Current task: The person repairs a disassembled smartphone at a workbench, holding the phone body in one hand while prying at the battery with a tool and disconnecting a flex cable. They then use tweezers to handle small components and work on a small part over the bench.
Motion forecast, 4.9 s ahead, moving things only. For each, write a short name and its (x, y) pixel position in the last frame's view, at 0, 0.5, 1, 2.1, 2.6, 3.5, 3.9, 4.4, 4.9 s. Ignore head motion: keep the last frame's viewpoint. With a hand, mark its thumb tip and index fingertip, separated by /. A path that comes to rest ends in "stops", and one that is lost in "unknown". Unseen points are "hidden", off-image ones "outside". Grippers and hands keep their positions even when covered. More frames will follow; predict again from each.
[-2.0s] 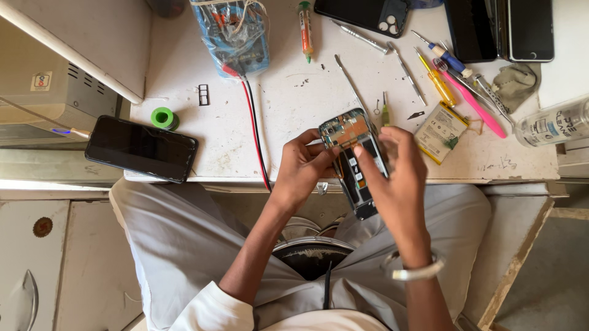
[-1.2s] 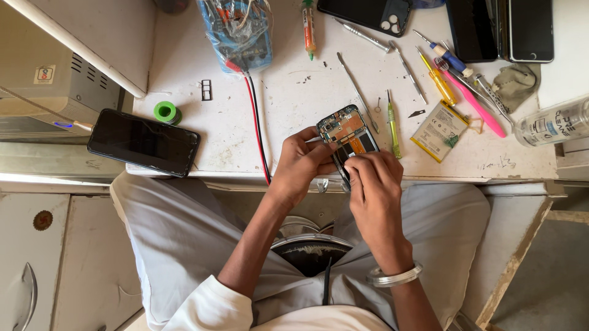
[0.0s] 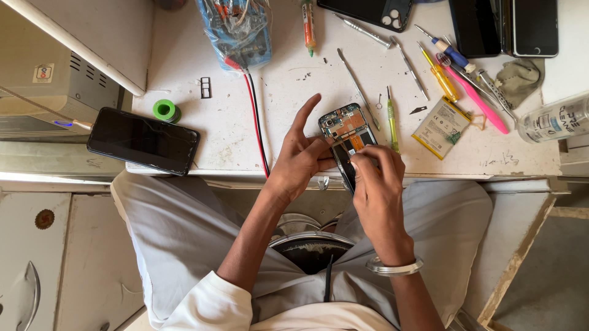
left hand: (326, 141)/(318, 102) (330, 138)/(333, 110) (331, 138)/(330, 110) (331, 138)/(330, 110) (328, 137)/(329, 111) (326, 131)/(329, 112) (327, 129)/(330, 113) (324, 129)/(330, 113) (321, 129)/(332, 110)
right hand: (357, 169)/(353, 158) (358, 169)/(354, 158) (357, 173)/(352, 161) (349, 171)/(347, 162) (350, 173)/(348, 161) (359, 166)/(356, 154) (364, 159)/(365, 150) (355, 163)/(354, 152) (359, 160)/(360, 152)

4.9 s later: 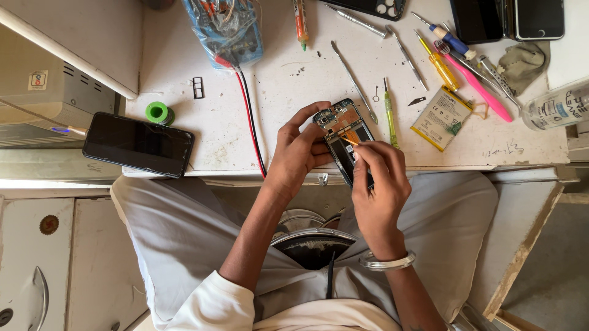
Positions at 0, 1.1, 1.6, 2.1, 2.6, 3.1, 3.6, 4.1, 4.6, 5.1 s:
left hand: (319, 124)/(330, 105) (333, 135)/(329, 105) (330, 135)/(328, 105) (328, 133)/(322, 102) (325, 153)/(331, 123) (334, 160)/(339, 127) (339, 162)/(343, 128) (336, 167)/(341, 130) (336, 164)/(338, 128) (341, 164)/(341, 133)
right hand: (358, 155)/(359, 146) (353, 156)/(355, 149) (347, 161)/(349, 150) (349, 178)/(394, 136) (355, 192)/(383, 138) (350, 162)/(378, 128) (345, 163)/(374, 138) (345, 166)/(375, 139) (346, 166)/(375, 138) (347, 167)/(375, 134)

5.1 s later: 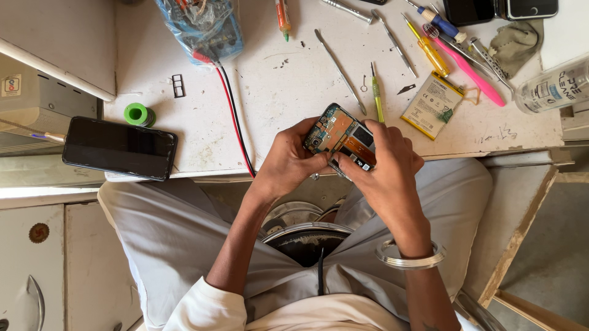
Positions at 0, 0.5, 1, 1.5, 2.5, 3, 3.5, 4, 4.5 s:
disassembled smartphone body: (352, 146) (353, 148) (354, 149) (354, 148) (357, 151) (361, 149) (360, 152) stops
right hand: (340, 159)/(366, 124) (340, 161)/(366, 127) (339, 162)/(363, 128) (344, 160)/(366, 130) (346, 159)/(371, 128) (349, 148)/(372, 130) (349, 142)/(371, 138) stops

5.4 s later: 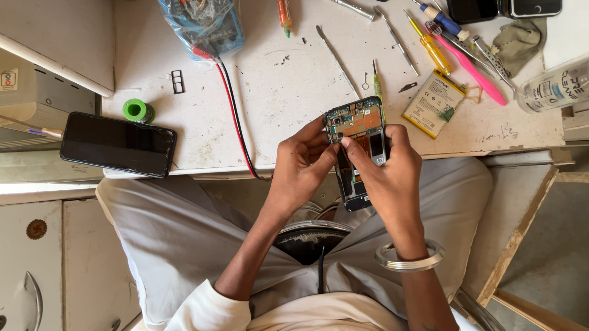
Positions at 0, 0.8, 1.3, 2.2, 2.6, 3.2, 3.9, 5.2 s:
left hand: (336, 147)/(336, 115) (336, 145)/(338, 118) (334, 144)/(337, 118) (335, 145)/(335, 116) (335, 147)/(335, 119) (338, 145)/(338, 121) (337, 140)/(344, 125) (334, 135)/(343, 129)

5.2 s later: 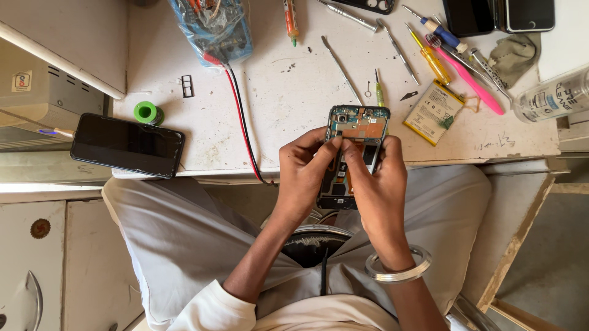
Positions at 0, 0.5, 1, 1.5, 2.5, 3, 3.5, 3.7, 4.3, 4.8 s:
disassembled smartphone body: (352, 156) (350, 156) (356, 159) (349, 156) (350, 157) (347, 158) (350, 157) (344, 161) stops
left hand: (336, 141)/(345, 135) (334, 138)/(338, 128) (344, 146)/(347, 135) (342, 143)/(341, 131) (338, 141)/(345, 133) (336, 141)/(341, 132) (340, 141)/(344, 134) (325, 132)/(334, 127) (328, 131)/(330, 131) (322, 128)/(331, 129)
right hand: (349, 144)/(359, 145) (358, 143)/(360, 146) (359, 146)/(361, 139) (359, 147)/(353, 136) (365, 145)/(360, 134) (361, 147)/(356, 134) (364, 145)/(357, 135) (358, 148)/(353, 142) stops

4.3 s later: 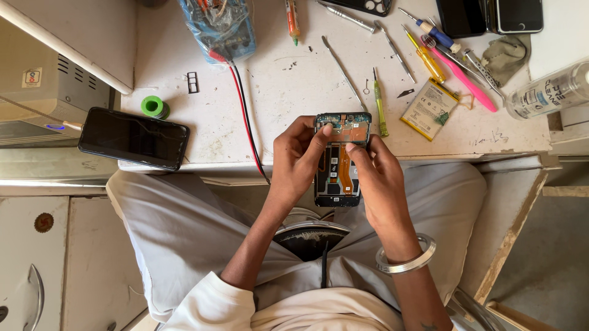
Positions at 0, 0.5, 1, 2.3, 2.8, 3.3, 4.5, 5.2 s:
disassembled smartphone body: (341, 159) (342, 158) (342, 158) (315, 126) (319, 134) (320, 133) (323, 128) (323, 129)
flat metal pry tool: (345, 75) (345, 75) (345, 75) (345, 75) (347, 68) (416, 80) (396, 86) (391, 89)
left hand: (328, 129)/(330, 129) (322, 125)/(331, 127) (318, 123)/(329, 128) (308, 100)/(318, 93) (316, 98)/(328, 92) (316, 100)/(317, 82) (321, 93)/(321, 78) (320, 94)/(319, 81)
right hand: (352, 147)/(349, 145) (355, 146)/(350, 142) (354, 146)/(350, 140) (369, 115)/(366, 110) (355, 89)/(359, 88) (415, 97)/(410, 102) (375, 83)/(375, 83) (368, 91)/(371, 88)

